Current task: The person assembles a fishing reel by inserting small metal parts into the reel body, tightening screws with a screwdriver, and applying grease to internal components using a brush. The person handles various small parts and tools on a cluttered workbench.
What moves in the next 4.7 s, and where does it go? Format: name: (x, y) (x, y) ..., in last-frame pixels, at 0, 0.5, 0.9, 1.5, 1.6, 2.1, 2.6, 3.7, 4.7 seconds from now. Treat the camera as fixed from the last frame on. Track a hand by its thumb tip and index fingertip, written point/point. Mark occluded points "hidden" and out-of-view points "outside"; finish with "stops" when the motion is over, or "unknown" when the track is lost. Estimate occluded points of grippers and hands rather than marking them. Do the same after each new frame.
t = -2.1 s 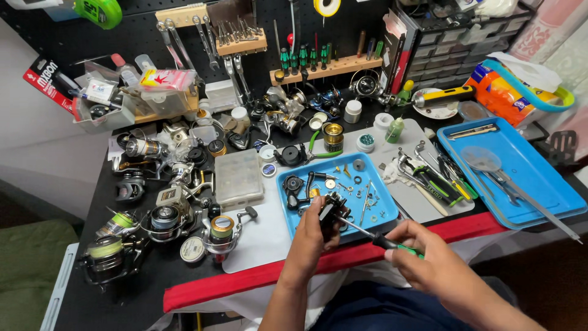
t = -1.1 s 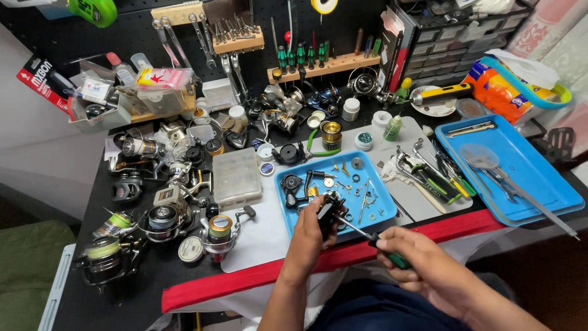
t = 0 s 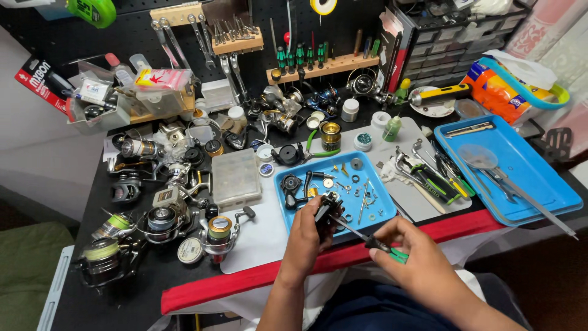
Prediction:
black fishing reel body: (327, 212) (327, 212) (327, 211) (329, 209) (330, 209) (302, 197) (321, 144) (329, 151) (329, 150)
green and black screwdriver: (377, 244) (375, 245) (377, 237) (376, 243) (377, 243) (418, 207) (427, 175) stops
left hand: (311, 202)/(325, 199) (309, 204)/(323, 198) (312, 202)/(325, 200) (321, 199)/(336, 218) (320, 200)/(338, 215) (288, 189)/(310, 192) (302, 137)/(323, 129) (326, 158)/(328, 135) (329, 149)/(327, 131)
right hand: (372, 253)/(377, 242) (367, 257)/(376, 246) (378, 235)/(384, 250) (366, 247)/(375, 244) (366, 247)/(376, 244) (420, 210)/(418, 195) (390, 119)/(379, 107) (357, 130)/(352, 124) (360, 132)/(355, 124)

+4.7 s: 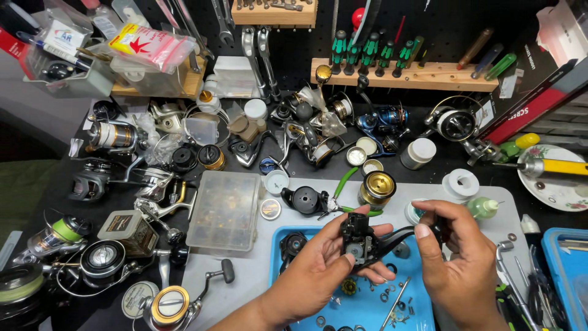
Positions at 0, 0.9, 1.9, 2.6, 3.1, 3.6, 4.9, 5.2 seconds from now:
left hand: (361, 252)/(368, 207) (369, 282)/(370, 225) (358, 249)/(373, 219) (357, 250)/(366, 210) (356, 255)/(369, 213) (355, 254)/(370, 211) (348, 243)/(372, 210) (348, 243)/(375, 213)
right hand: (423, 228)/(420, 205) (412, 221)/(389, 213) (425, 225)/(416, 216) (426, 231)/(418, 216) (427, 230)/(432, 204) stops

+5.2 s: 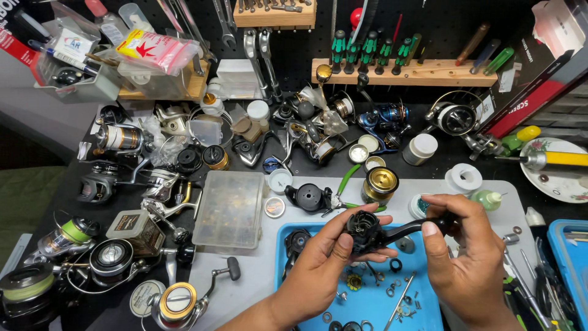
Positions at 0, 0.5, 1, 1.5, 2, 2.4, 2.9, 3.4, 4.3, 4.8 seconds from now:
black fishing reel body: (367, 233) (370, 232) (318, 202) (288, 202) (286, 215) (285, 229) (302, 222) (371, 299) (368, 285) (364, 279)
brass worm shaft: hidden hidden (294, 323) (294, 323) (294, 323) (289, 319) (398, 327) (399, 306) (392, 295) (389, 289)
left hand: (349, 235)/(376, 207) (349, 234)/(375, 208) (292, 199)/(322, 178) (298, 199)/(303, 175) (306, 212)/(296, 200) (309, 228)/(294, 214) (330, 227)/(319, 211) (402, 321)/(407, 302) (393, 297)/(388, 288) (389, 289)/(387, 283)
right hand: (431, 226)/(430, 199) (430, 229)/(428, 200) (446, 216)/(454, 193) (383, 303)/(381, 289) outside outside/(304, 326) outside/(392, 318) outside/(403, 300) (480, 330)/(482, 315) (461, 321)/(469, 325)

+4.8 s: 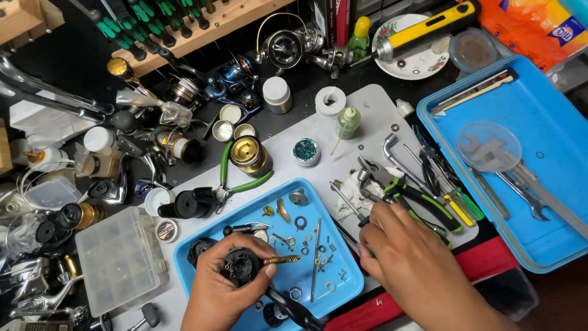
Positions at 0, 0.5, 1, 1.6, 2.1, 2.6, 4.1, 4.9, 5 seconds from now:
black fishing reel body: (243, 269) (246, 269) (230, 259) (210, 248) (210, 247) (210, 245) (209, 247) stops
brass worm shaft: (280, 259) (281, 258) (268, 244) (245, 224) (247, 228) (246, 226) (247, 228) (245, 223) (243, 224)
thin dark-handled brush: (345, 233) (345, 233) (361, 214) (341, 132) (327, 137) (348, 138) (329, 143) (316, 190) (319, 189)
left hand: (274, 263)/(268, 259) (274, 264)/(268, 257) (262, 252)/(252, 249) (237, 233)/(231, 232) (239, 234)/(231, 230) (237, 232)/(229, 230) (238, 233)/(232, 233) (237, 232)/(227, 229) (237, 232)/(226, 230)
right hand: (362, 245)/(370, 245) (358, 240)/(371, 236) (381, 245)/(381, 244) (324, 146)/(321, 139) (317, 140)/(314, 141) (334, 134)/(329, 141) (320, 140)/(317, 145) (325, 188)/(313, 189) (318, 183)/(308, 190)

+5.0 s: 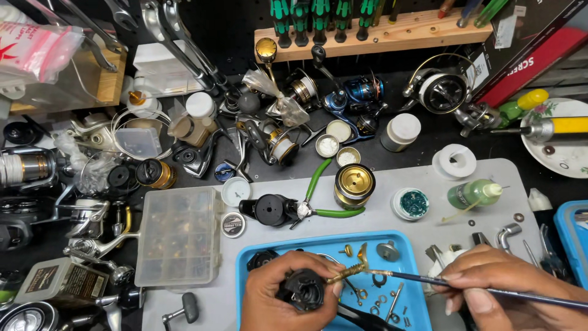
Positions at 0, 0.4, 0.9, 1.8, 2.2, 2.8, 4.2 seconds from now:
black fishing reel body: (305, 291) (309, 295) (305, 288) (301, 284) (307, 296) (305, 290) (295, 279)
thin dark-handled brush: (478, 288) (472, 306) (504, 240) (479, 275) (476, 282) (514, 258) (471, 294)
right hand: (470, 276)/(445, 274) (469, 310)/(442, 305) (485, 220)/(468, 218) (491, 273)/(469, 268) (472, 271)/(446, 273) (511, 245)/(487, 244) (473, 287)/(445, 283)

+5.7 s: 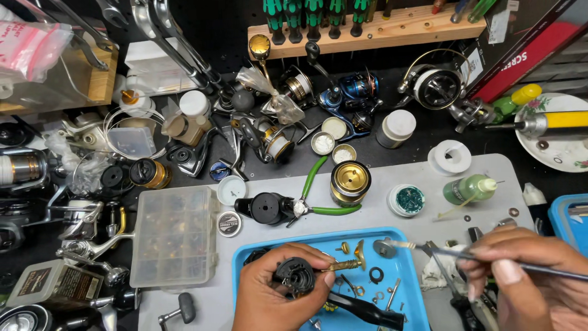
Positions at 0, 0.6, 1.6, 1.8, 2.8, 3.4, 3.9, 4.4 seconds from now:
black fishing reel body: (298, 279) (301, 283) (291, 275) (292, 274) (292, 271) (293, 274) (301, 299) (307, 321)
brass worm shaft: (343, 266) (345, 268) (341, 268) (342, 267) (341, 268) (343, 268) (345, 292) (360, 317)
thin dark-handled brush: (492, 260) (471, 300) (485, 231) (503, 238) (420, 296) (447, 214) (418, 246) (410, 239)
left hand: (331, 274)/(327, 267) (335, 275)/(330, 269) (332, 272)/(320, 272) (332, 270)/(320, 272) (331, 268)/(318, 272) (332, 272)/(322, 268) (337, 297)/(328, 289) (346, 329)/(338, 302)
right hand: (501, 257)/(478, 253) (452, 290)/(431, 291) (466, 213)/(453, 213) (494, 224)/(477, 222) (448, 324)/(428, 301) (444, 233)/(434, 208) (421, 305)/(407, 274) (370, 325)/(350, 294)

